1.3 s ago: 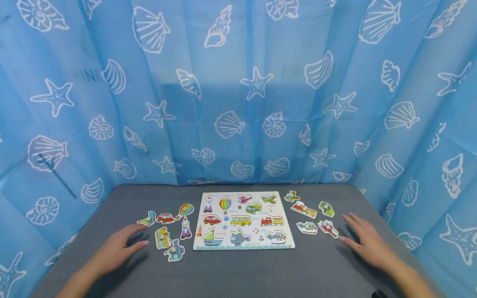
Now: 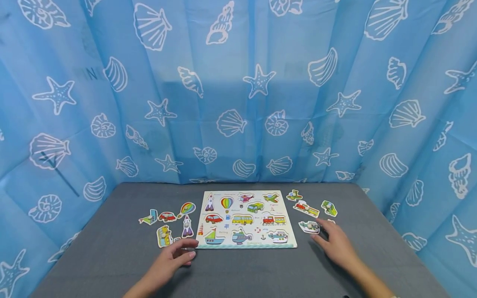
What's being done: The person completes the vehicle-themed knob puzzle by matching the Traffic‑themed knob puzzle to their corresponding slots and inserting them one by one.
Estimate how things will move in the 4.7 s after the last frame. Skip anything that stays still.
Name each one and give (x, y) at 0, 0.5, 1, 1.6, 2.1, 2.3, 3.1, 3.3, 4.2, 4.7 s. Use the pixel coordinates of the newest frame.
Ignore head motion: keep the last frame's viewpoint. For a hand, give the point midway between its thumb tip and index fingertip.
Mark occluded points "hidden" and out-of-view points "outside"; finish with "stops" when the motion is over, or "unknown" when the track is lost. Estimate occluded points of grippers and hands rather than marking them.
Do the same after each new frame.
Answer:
white ship puzzle piece: (309, 227) (308, 227) (305, 227) (293, 226) (279, 235) stops
left hand: (201, 247) (204, 246) (204, 244) (206, 241) (205, 238) stops
right hand: (318, 228) (313, 229) (311, 227) (299, 225) (287, 234) (285, 236) (280, 237) (280, 237) (303, 224) (330, 222)

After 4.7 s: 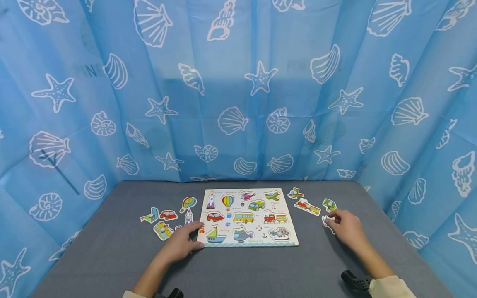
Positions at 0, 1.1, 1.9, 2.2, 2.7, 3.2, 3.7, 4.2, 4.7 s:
pink helicopter puzzle piece: (328, 221) (323, 213) (309, 204) (302, 201) (293, 198) (280, 197) (267, 195) (254, 196) (247, 196)
right hand: (331, 221) (331, 218) (317, 206) (311, 204) (299, 200) (286, 198) (273, 195) (261, 196) (255, 196)

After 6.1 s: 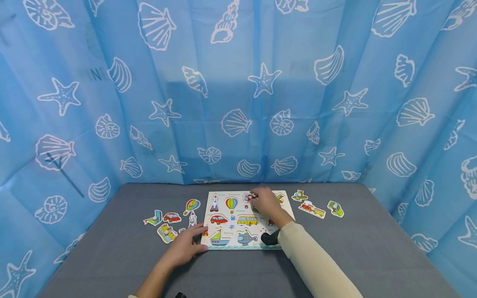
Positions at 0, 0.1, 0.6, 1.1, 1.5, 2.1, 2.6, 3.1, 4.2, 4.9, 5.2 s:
green and yellow airplane puzzle piece: (300, 195) (300, 195) (300, 195) (300, 195) (300, 195) (297, 196) (296, 196) (288, 195) (276, 198) stops
right hand: (255, 196) (256, 196) (271, 197) (289, 194) (300, 193) (305, 195) (304, 194) (297, 194) (285, 197) (282, 196) (281, 197)

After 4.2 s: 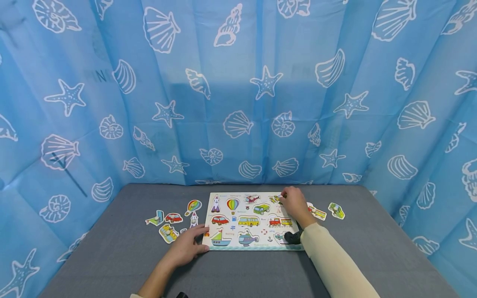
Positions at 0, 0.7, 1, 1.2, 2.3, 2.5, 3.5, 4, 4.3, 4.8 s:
red train puzzle piece: (317, 212) (317, 212) (317, 212) (317, 212) (317, 212) (317, 212) (308, 208) stops
right hand: (286, 198) (283, 198) (282, 198) (282, 198) (280, 198) (280, 198) (313, 208) (317, 212) stops

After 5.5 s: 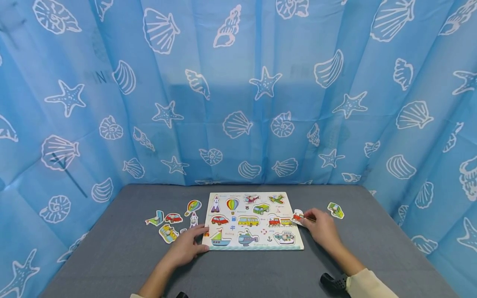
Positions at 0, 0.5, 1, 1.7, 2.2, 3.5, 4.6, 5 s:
red train puzzle piece: (300, 218) (290, 220) (280, 220) stops
green truck puzzle piece: (335, 210) (335, 210) (335, 210) (335, 210) (335, 210) (332, 205) (328, 204) (319, 202)
right hand: (307, 219) (297, 220) (287, 220) (281, 222) (287, 214) (334, 206) (335, 207) (326, 204)

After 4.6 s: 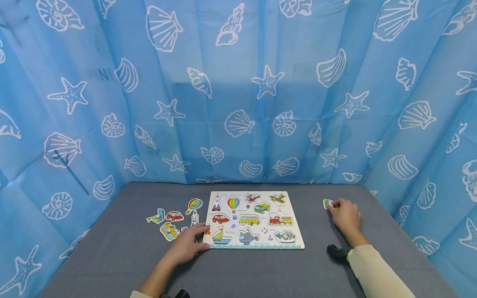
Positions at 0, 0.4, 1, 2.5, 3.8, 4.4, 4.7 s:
green truck puzzle piece: (329, 204) (320, 202) (305, 201) (270, 205) (261, 207) stops
right hand: (336, 207) (328, 204) (312, 201) (275, 204) (265, 208) (283, 210) (292, 215)

